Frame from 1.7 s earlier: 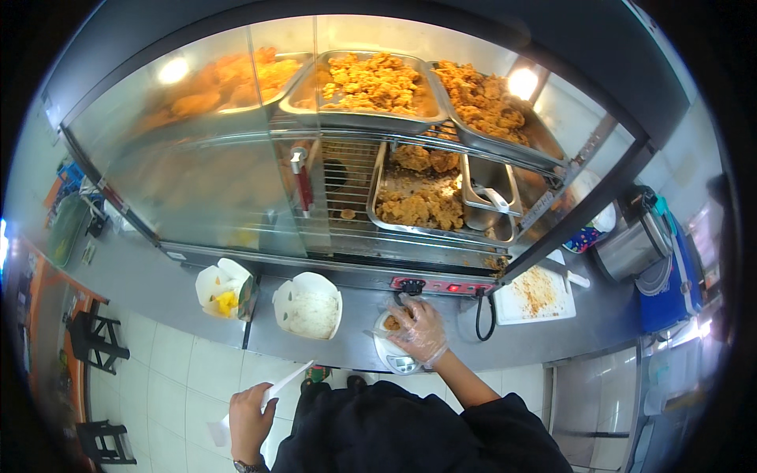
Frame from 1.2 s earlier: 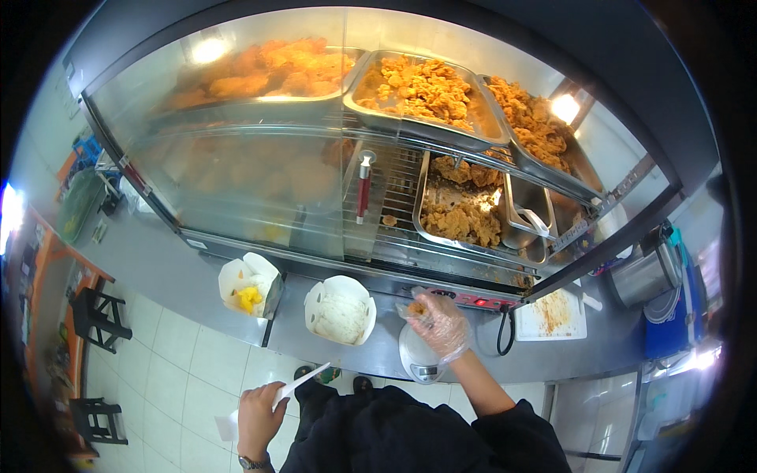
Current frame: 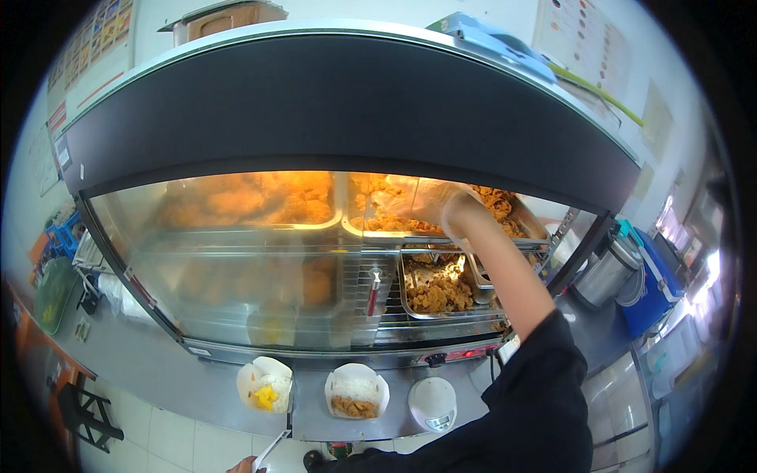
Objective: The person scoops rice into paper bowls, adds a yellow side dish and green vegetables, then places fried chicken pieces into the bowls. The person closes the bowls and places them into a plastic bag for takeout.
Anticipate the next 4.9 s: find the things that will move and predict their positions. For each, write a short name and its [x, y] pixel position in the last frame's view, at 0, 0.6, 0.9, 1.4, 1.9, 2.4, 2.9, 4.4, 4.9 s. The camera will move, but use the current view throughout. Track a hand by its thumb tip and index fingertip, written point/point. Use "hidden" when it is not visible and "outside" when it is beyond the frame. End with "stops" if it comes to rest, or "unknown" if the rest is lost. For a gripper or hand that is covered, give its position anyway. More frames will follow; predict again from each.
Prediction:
long white paper receipt: [260, 458] [273, 456] [291, 461] [326, 460] [325, 463] [324, 466] outside outside [322, 470]
handful of fried chicken pieces: hidden hidden [475, 245] [430, 394] [438, 400] stops
left hand: [262, 470]/[255, 458] [276, 471]/[267, 459] [296, 470]/[288, 459] [331, 471]/[324, 461] [328, 472]/[323, 462] outside/[323, 464] outside outside/[308, 472] outside/[322, 468]
right hand: [399, 215]/[401, 183] [433, 156]/[437, 139] [478, 262]/[462, 229] [425, 408]/[421, 396] [467, 375]/[463, 357] [417, 393]/[409, 386] [418, 387]/[407, 386] [460, 256]/[448, 246] [420, 395]/[422, 388]

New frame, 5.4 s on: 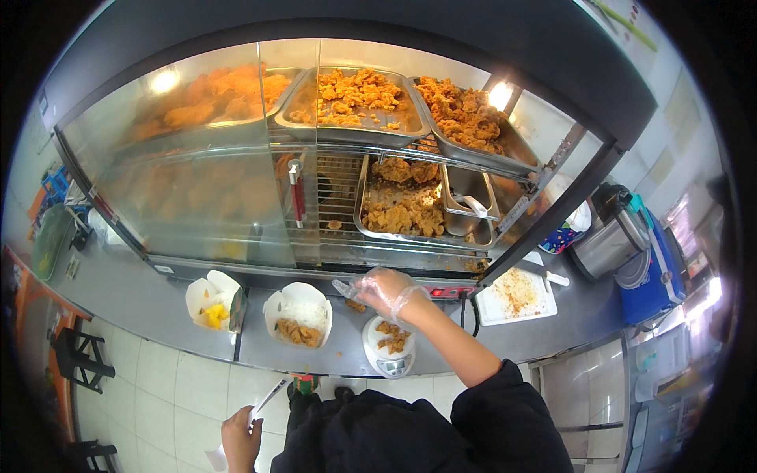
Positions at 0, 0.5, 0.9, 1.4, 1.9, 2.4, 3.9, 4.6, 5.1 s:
long white paper receipt: [254, 413] [254, 415] [261, 410] [263, 410] [271, 400] [252, 396] [161, 341] stops
handful of fried chicken pieces: [393, 337] [393, 337] [393, 337] [393, 337] [383, 333] [390, 334] [226, 321] stops
single fried chicken piece: [356, 306] [373, 321] [382, 329] [386, 325] hidden hidden hidden hidden hidden
left hand: [261, 422]/[253, 411] [260, 424]/[252, 413] [266, 419]/[258, 409] [269, 419]/[262, 408] [274, 410]/[268, 400] [258, 401]/[254, 391] [163, 348]/[163, 338] [171, 350]/[171, 339] [165, 348]/[165, 338]
right hand: [360, 299]/[358, 291] [347, 314]/[345, 309] [384, 343]/[379, 332] [436, 308]/[437, 294] [373, 355]/[369, 334] [389, 342]/[379, 335] [225, 313]/[237, 309] [232, 304]/[236, 302] [243, 316]/[249, 314]

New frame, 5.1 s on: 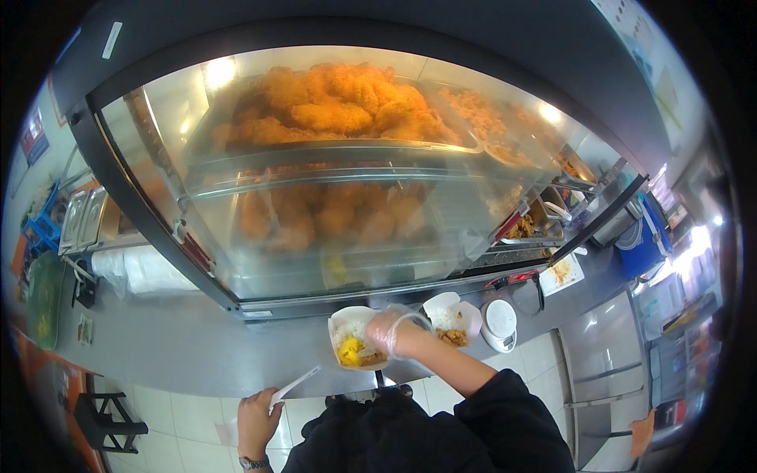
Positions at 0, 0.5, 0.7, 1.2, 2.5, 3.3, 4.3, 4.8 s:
long white paper receipt: [277, 397] [281, 389] [324, 395] [543, 299] [486, 399] [321, 399] [270, 410] [314, 378]
sliding glass door: [349, 187] [349, 187] [349, 187] [349, 187] [349, 187] [349, 187] [537, 185] [543, 179]
left hand: [281, 405]/[275, 393] [285, 397]/[279, 385] [341, 394]/[333, 379] [538, 315]/[545, 286] [489, 402]/[481, 395] [338, 390]/[320, 394] [237, 425]/[262, 382] [281, 374]/[302, 342]
right hand: [379, 340]/[380, 336] [379, 336]/[378, 328] [451, 291]/[436, 263] [512, 291]/[496, 288] [500, 217]/[492, 218] [513, 248]/[523, 241] [597, 228]/[597, 223] [468, 321]/[458, 324]

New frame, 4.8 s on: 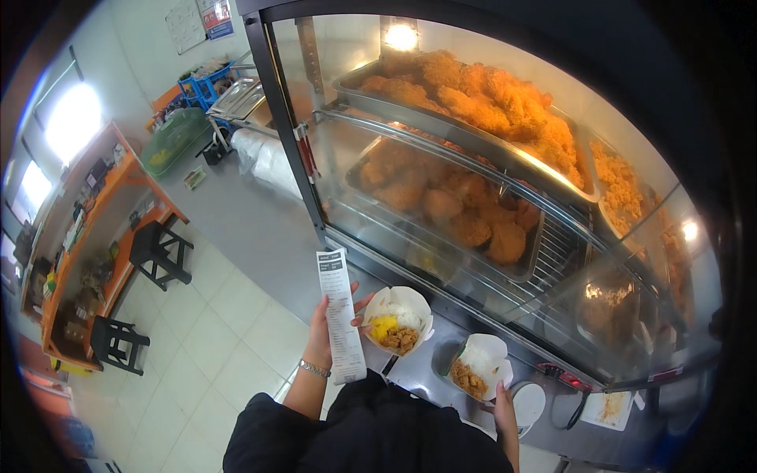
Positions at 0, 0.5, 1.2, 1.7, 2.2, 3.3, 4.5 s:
long white paper receipt: [341, 317] [330, 311] [216, 226] [201, 191] [178, 188] [171, 164] [171, 168]
paper takeout box with rice and yellow side dish: [396, 322] [383, 316] [233, 210] [212, 179] stops
paper takeout box with rice: [480, 368] [436, 339] [279, 228] [256, 200] [221, 176] stops
handful of fried chicken pieces: [468, 378] [425, 354] [273, 237] [250, 209] [215, 184] stops
handful of fried chicken pieces: [400, 339] [385, 333] [236, 221] [213, 188] stops
left hand: [319, 292]/[355, 285] [318, 294]/[350, 285] [211, 214]/[228, 209] [196, 184]/[213, 183] [176, 182]/[189, 181] [170, 158]/[180, 156] [169, 162]/[180, 161]
right hand: [500, 380]/[492, 379] [449, 356]/[449, 347] [289, 242]/[300, 242] [259, 203]/[267, 206] [201, 188]/[200, 185] [202, 193]/[212, 176] [198, 187]/[203, 183]

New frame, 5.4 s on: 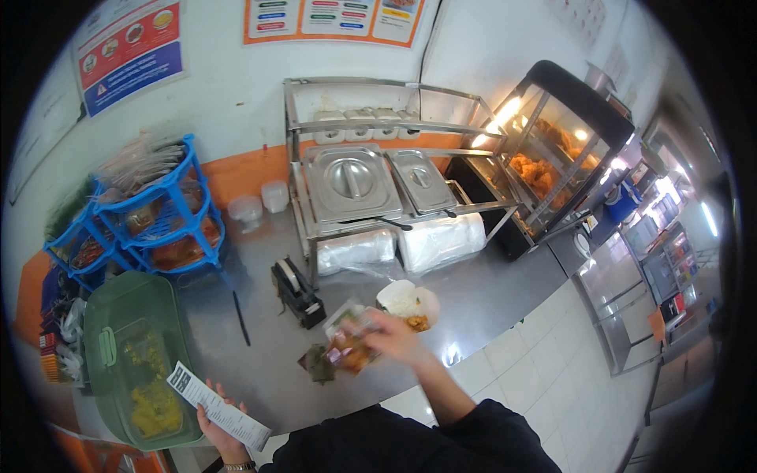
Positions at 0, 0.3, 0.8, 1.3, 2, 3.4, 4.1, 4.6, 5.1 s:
long white paper receipt: [218, 407] [257, 398] [285, 411] [285, 411] [285, 403] [221, 418] [224, 400] [261, 365] [243, 302]
clear sachets of brown and green sauce: [349, 325] [420, 287] [393, 309] [389, 307] [392, 308] [407, 302] stops
clear sachet of green vegetables: [317, 363] [317, 363] [317, 363] [317, 363] [317, 363] [318, 349] [351, 340] [350, 334] [351, 330]
left hand: [199, 404]/[206, 380] [232, 399]/[235, 373] [256, 417]/[256, 389] [260, 419]/[259, 391] [261, 410]/[262, 382] [209, 417]/[216, 394] [216, 400]/[225, 379] [259, 363]/[253, 349] [374, 356]/[368, 344]
right hand: [365, 340]/[351, 319] [424, 300]/[421, 265] [403, 314]/[394, 302] [401, 305]/[385, 299] [404, 307]/[394, 297] [320, 373]/[302, 353] [361, 356]/[355, 332] [362, 354]/[357, 346] [417, 335]/[417, 329]

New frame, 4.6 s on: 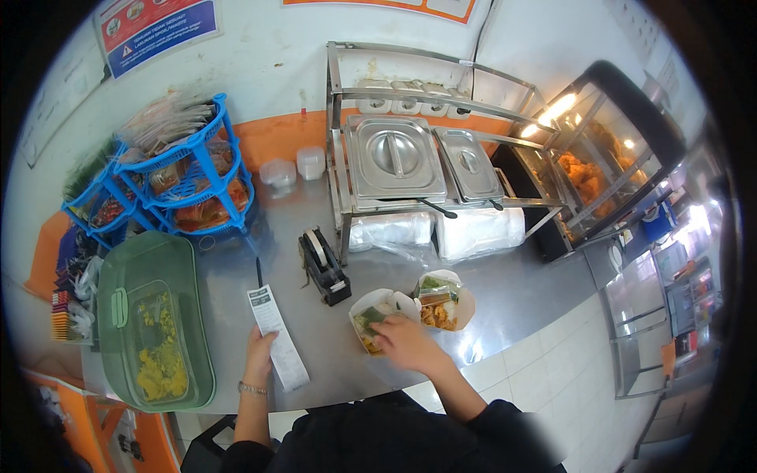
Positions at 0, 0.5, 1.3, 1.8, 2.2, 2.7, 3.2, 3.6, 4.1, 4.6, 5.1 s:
long white paper receipt: [277, 337] [262, 275] stops
paper takeout box with rice and yellow side dish: [382, 320] [382, 320] [382, 320] [382, 320] [382, 320] [382, 320] [382, 320] [382, 320] [386, 329] [369, 351] [373, 354]
handful of fried chicken pieces: [400, 327] [400, 327] [400, 327] [400, 327] [400, 327] [400, 327] [400, 327] [400, 327] [401, 325] [367, 335] hidden
clear sachets of brown and green sauce: [436, 291] [436, 291] [428, 290] [425, 293] [425, 301] [452, 292] [429, 310] [432, 305] [440, 301] stops
left hand: [276, 335]/[271, 319] [395, 344]/[391, 330] [377, 344]/[378, 341] [389, 349]/[389, 342] [346, 353]/[348, 349] [331, 353]/[332, 350] [332, 354]/[331, 350] [343, 342]/[334, 324] [355, 337]/[349, 322] [367, 343]/[348, 320] [366, 381]/[357, 354]
right hand: [382, 340]/[379, 331] [441, 328]/[442, 321] [440, 298]/[438, 293] [438, 304]/[435, 300] [430, 297]/[427, 298] [465, 290]/[466, 286] [448, 306]/[443, 289] [432, 322]/[432, 315] [415, 340]/[413, 316] [372, 349]/[372, 321] [376, 349]/[376, 333]

